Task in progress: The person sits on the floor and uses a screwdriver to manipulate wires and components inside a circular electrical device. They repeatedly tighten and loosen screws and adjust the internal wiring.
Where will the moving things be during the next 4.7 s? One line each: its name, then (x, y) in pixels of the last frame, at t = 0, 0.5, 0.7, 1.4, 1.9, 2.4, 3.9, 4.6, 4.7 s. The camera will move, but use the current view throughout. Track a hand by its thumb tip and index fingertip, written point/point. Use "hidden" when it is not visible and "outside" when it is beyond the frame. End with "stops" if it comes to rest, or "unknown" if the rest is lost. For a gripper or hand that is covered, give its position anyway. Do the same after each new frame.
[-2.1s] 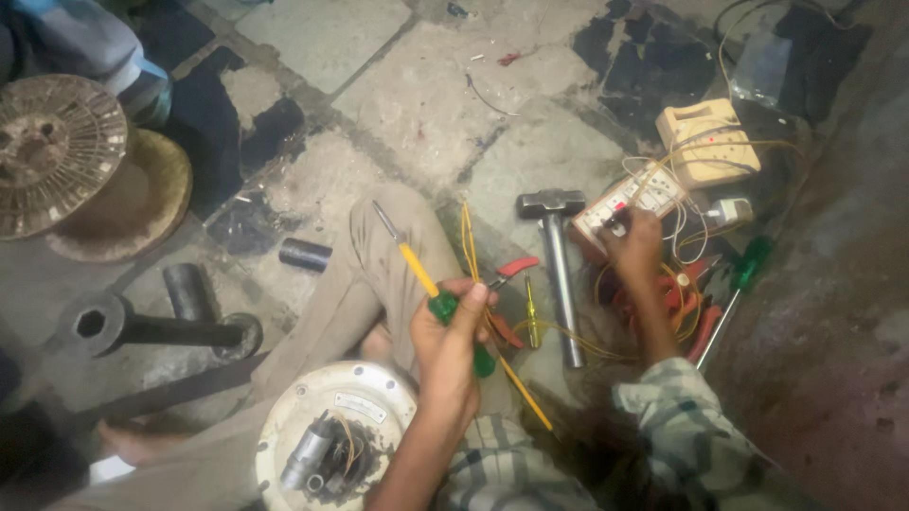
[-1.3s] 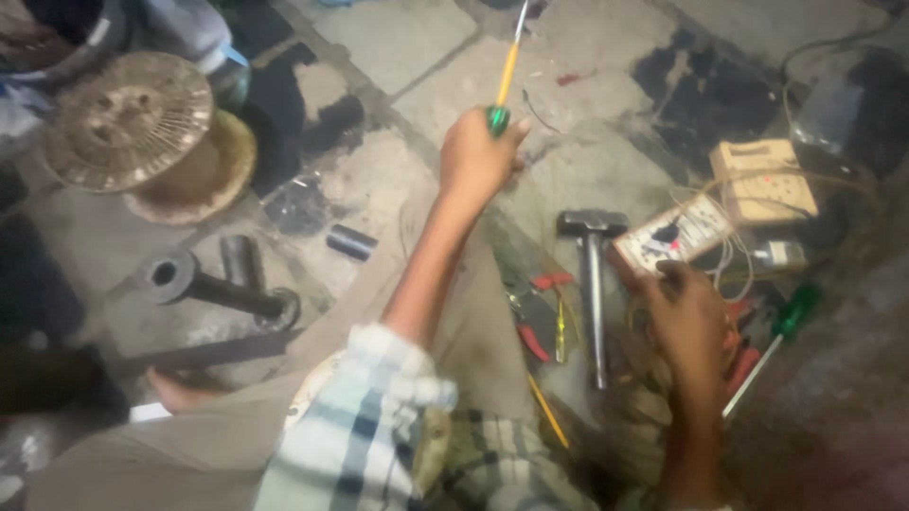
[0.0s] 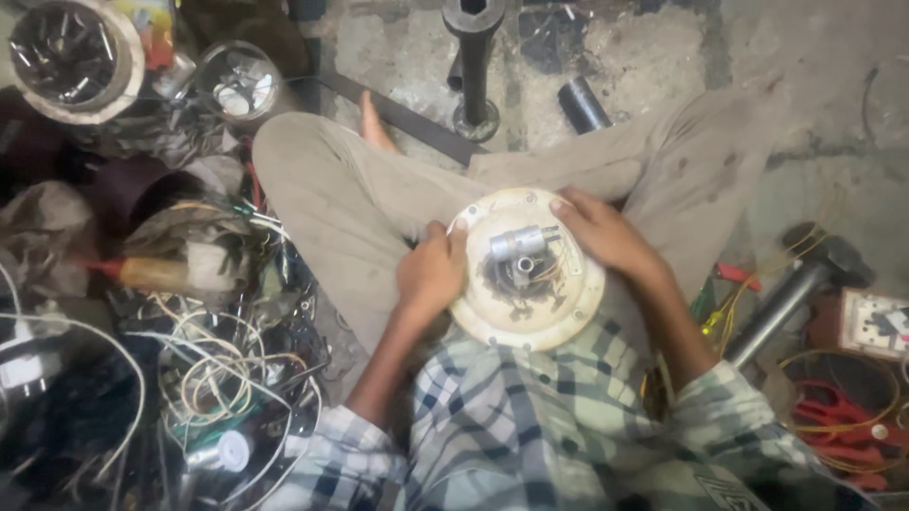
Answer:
cream round ceiling fan motor: (524, 268) (523, 299) (520, 302) (526, 306) (533, 300) stops
small yellow tester screwdriver: (726, 324) (726, 324) (726, 324) (726, 324) (726, 324) hidden (605, 307) (609, 298) (610, 297)
thin yellow test lead wire: (739, 291) (739, 291) (739, 291) (769, 282) (771, 272) hidden (754, 325) stops
left hand: (460, 226)/(443, 240) (468, 247)/(467, 281) (458, 250)/(448, 260) (525, 255)/(510, 240) (529, 244)/(482, 257) (537, 248)/(487, 256) (524, 250)/(490, 250) (500, 230)/(480, 254) (495, 229)/(477, 253)
right hand: (557, 204)/(556, 198) (563, 232)/(559, 243) (562, 234)/(574, 249) (739, 287)/(736, 297) (714, 285)/(725, 295) (707, 309)/(722, 323) (594, 329)/(597, 307) (674, 285)/(630, 281) (674, 285)/(629, 279)

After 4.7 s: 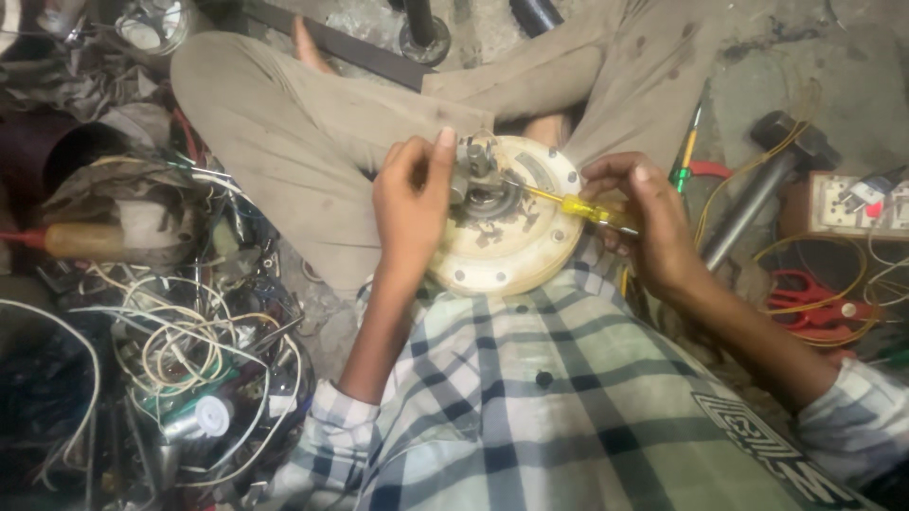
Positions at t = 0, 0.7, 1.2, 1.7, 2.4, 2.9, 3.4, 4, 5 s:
small yellow tester screwdriver: (579, 207) (559, 193) (546, 198) (564, 184) (568, 177) (558, 189) (588, 205) (573, 204) (578, 206)
left hand: (448, 138)/(435, 171) (455, 142)/(446, 166) (478, 155)/(448, 164) (476, 151)/(447, 162) (431, 139)/(446, 161) (425, 138)/(445, 155) (416, 141)/(438, 157) (427, 142)/(451, 158) (426, 141)/(449, 159)
right hand: (638, 168)/(594, 175) (574, 200)/(567, 187) (563, 202)/(556, 227) (556, 197)/(561, 174) (566, 196)/(572, 134) (573, 197)/(560, 175) (602, 177)/(566, 191) (590, 202)/(557, 193) (589, 197)/(555, 191)

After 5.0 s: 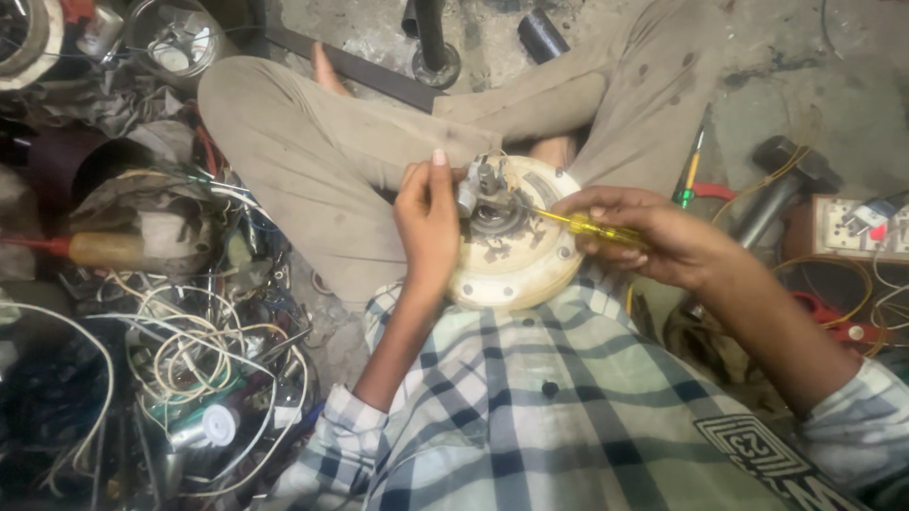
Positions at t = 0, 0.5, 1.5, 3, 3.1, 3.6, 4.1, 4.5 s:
cream round ceiling fan motor: (508, 234) (510, 235) (512, 236) (525, 216) stops
small yellow tester screwdriver: (584, 224) (584, 228) (579, 233) (619, 257) stops
left hand: (439, 158)/(461, 175) (439, 158)/(463, 174) (433, 160)/(460, 177) (622, 187)/(647, 192) (623, 190)/(649, 194) (620, 189)/(646, 196) (618, 191)/(649, 194) (624, 194)/(654, 195)
right hand: (595, 215)/(561, 209) (589, 217)/(560, 212) (627, 176)/(551, 213) (668, 186)/(582, 195) (667, 188)/(583, 196) (663, 186)/(585, 197) (664, 183)/(582, 202) (663, 188)/(583, 207)

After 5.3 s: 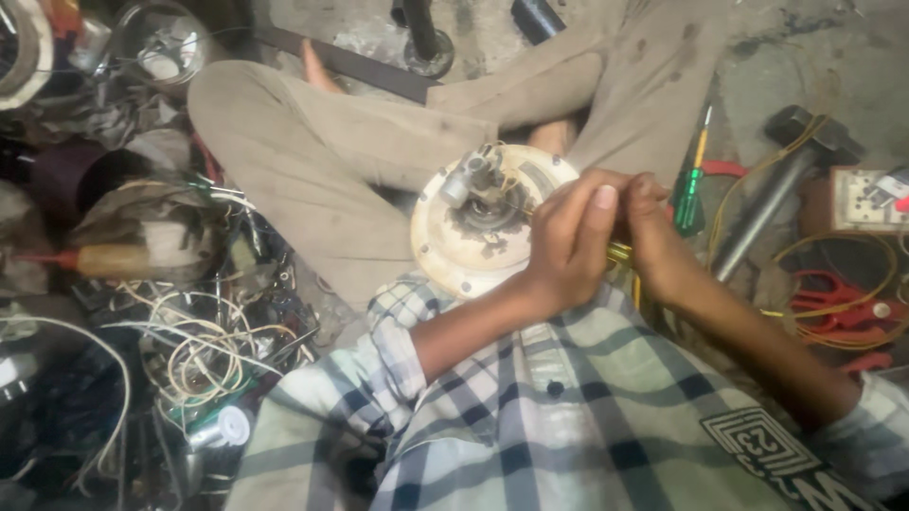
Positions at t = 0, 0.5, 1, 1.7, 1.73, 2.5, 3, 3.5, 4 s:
small yellow tester screwdriver: (618, 251) (555, 226) (540, 217) (551, 215) (548, 214) (561, 218) (552, 218) (558, 210) (570, 184)
left hand: (607, 187)/(641, 186) (406, 147)/(444, 143) (451, 178)/(455, 164) stops
right hand: (646, 178)/(580, 196) (579, 222)/(556, 217) (559, 244)/(546, 210) (555, 223)/(557, 196) (553, 226)/(555, 199) (549, 228)/(542, 177) (546, 228)/(547, 181) (556, 221)/(563, 172) (534, 197)/(535, 172)

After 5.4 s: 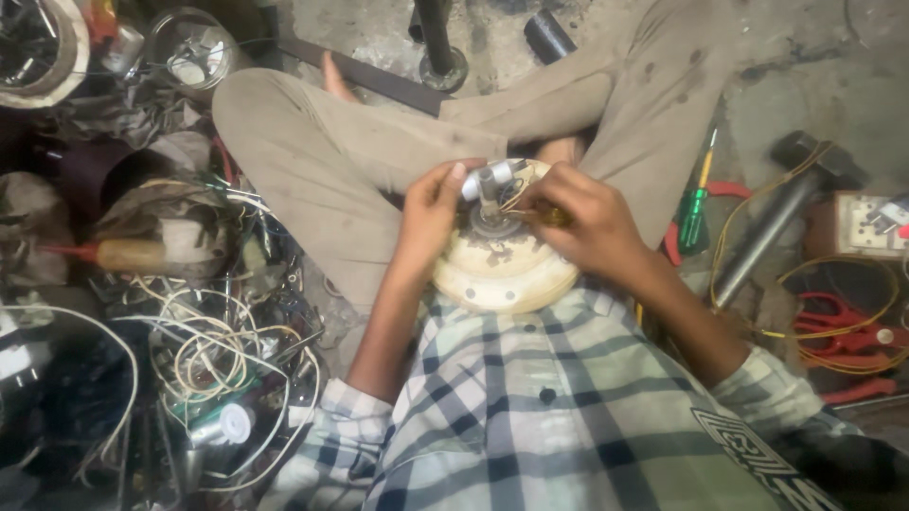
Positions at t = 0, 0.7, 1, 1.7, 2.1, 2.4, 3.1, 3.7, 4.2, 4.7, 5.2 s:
cream round ceiling fan motor: (506, 238) (506, 238) (507, 237) (511, 237) (511, 239) (511, 240) (508, 241) (510, 241) (507, 258) (515, 240) (504, 239)
small yellow tester screwdriver: (551, 216) (565, 207) (557, 210) (580, 194) (553, 184) (545, 187) (536, 191) (549, 182) (570, 194) (569, 178) (591, 155)
left hand: (461, 169)/(483, 167) (459, 168)/(483, 167) (460, 168)/(485, 167) (459, 169)/(484, 168) (460, 168)/(483, 166) (460, 167)/(485, 168) (460, 170)/(485, 169) (459, 173)/(482, 171) (459, 185)/(478, 183) (464, 173)/(480, 168) (492, 169)/(511, 157)
right hand: (529, 223)/(530, 203) (532, 213)/(527, 190) (526, 217)/(519, 193) (545, 198)/(538, 182) (532, 199)/(520, 181) (527, 198)/(511, 182) (553, 190)/(522, 182) (551, 187)/(526, 179) (541, 198)/(543, 182) (545, 185)/(541, 170) (550, 165)/(550, 162)

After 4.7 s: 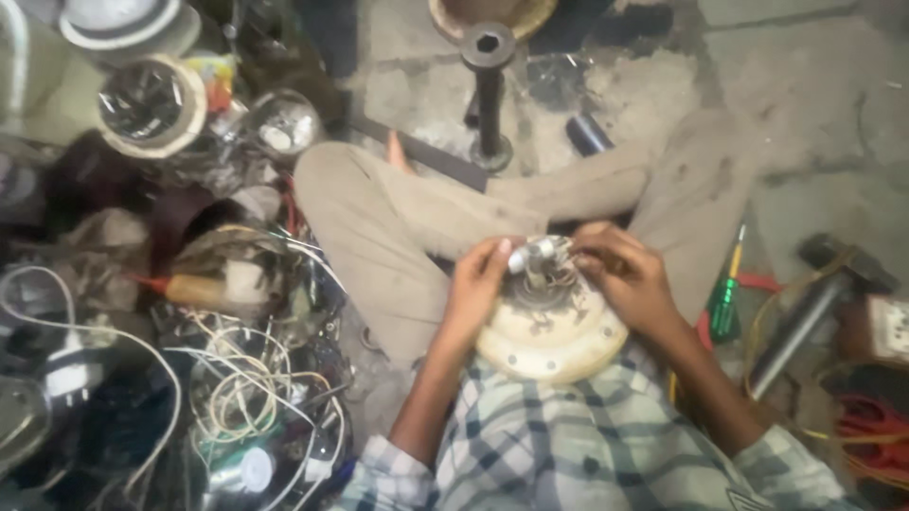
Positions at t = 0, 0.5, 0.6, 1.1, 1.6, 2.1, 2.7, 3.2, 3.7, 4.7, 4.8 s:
small yellow tester screwdriver: (604, 261) (624, 243) (627, 243) (640, 226) (650, 224) (595, 274) (634, 233) (639, 230) (658, 210) (598, 278) (599, 291)
left hand: (506, 247)/(520, 244) (535, 247)/(553, 238) (549, 255)/(562, 241) (569, 250)/(560, 243) (549, 223)/(541, 219) (523, 238)/(526, 233) (570, 291)/(568, 261) (567, 278)/(556, 273) (585, 283)/(567, 269) (523, 275)/(516, 247) (538, 272)/(514, 254)
right hand: (581, 265)/(578, 252) (586, 248)/(587, 245) (589, 248)/(590, 245) (598, 234)/(597, 233) (609, 237)/(600, 227) (570, 286)/(557, 262) (592, 245)/(588, 242) (594, 234)/(591, 233) (613, 215)/(609, 211) (579, 293)/(588, 274) (599, 313)/(601, 286)

